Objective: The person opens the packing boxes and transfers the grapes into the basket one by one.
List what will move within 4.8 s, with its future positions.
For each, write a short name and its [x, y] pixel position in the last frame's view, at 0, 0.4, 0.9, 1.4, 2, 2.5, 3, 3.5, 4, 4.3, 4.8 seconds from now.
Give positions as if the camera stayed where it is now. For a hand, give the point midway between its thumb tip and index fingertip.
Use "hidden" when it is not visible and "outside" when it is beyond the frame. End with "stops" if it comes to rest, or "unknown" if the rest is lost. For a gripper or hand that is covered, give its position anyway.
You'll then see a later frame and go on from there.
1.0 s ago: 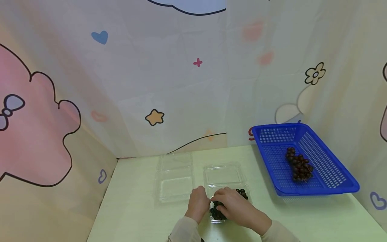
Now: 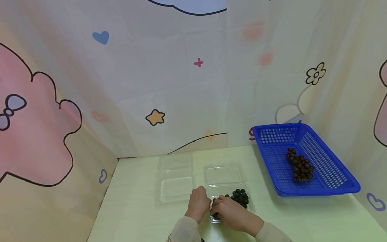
bunch of dark green-black grapes: [232, 202] [234, 202] [236, 201] [237, 201] [237, 200] [233, 199] [231, 199] [226, 201] [229, 202] [229, 200] [230, 195]
right hand: [216, 208] [216, 209] [215, 206] [214, 201] [214, 201] [215, 197] [218, 195] [220, 193] [223, 188] [226, 184] [228, 179]

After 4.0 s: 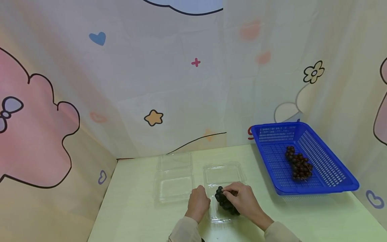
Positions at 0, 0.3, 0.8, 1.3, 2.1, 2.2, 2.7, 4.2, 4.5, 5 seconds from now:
bunch of dark green-black grapes: [227, 202] [228, 199] [228, 194] [227, 191] [228, 185] [228, 184] [232, 181] [241, 175] [247, 174] [259, 170]
right hand: [222, 187] [225, 184] [227, 178] [226, 175] [228, 166] [228, 165] [231, 161] [241, 154] [247, 152] [259, 148]

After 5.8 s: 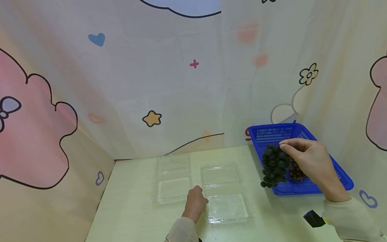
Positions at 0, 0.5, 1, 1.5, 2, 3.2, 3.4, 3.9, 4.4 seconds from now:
bunch of dark green-black grapes: [276, 166] [292, 163] [300, 161] [304, 162] [304, 160] [294, 148] [293, 146] [289, 143] [282, 138]
right hand: [277, 144] [293, 142] [302, 139] [307, 139] [305, 138] [295, 128] [294, 127] [289, 124] [283, 121]

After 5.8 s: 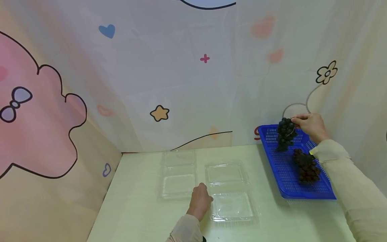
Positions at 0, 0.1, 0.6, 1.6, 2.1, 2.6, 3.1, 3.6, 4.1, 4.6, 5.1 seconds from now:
bunch of dark green-black grapes: [286, 134] [286, 134] [285, 134] [283, 140] [283, 146] [284, 150] [285, 156] [284, 159] [285, 161] [285, 164] [285, 166]
right hand: [287, 119] [286, 119] [285, 121] [282, 127] [283, 133] [284, 137] [285, 143] [285, 149] [287, 153] [286, 161] [288, 168]

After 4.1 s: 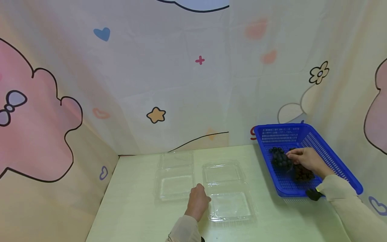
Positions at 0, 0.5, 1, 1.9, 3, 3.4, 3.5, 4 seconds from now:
bunch of dark green-black grapes: [281, 161] [280, 163] [281, 165] [281, 166] [284, 168] stops
clear plastic clamshell box: [226, 190] [227, 190] [227, 190] [226, 189] [227, 184] [226, 178] [226, 177] hidden
left hand: [208, 191] [209, 191] [209, 191] [209, 188] [208, 182] [207, 177] [207, 176] unknown
right hand: [282, 152] [282, 160] [284, 167] [284, 175] [285, 180] stops

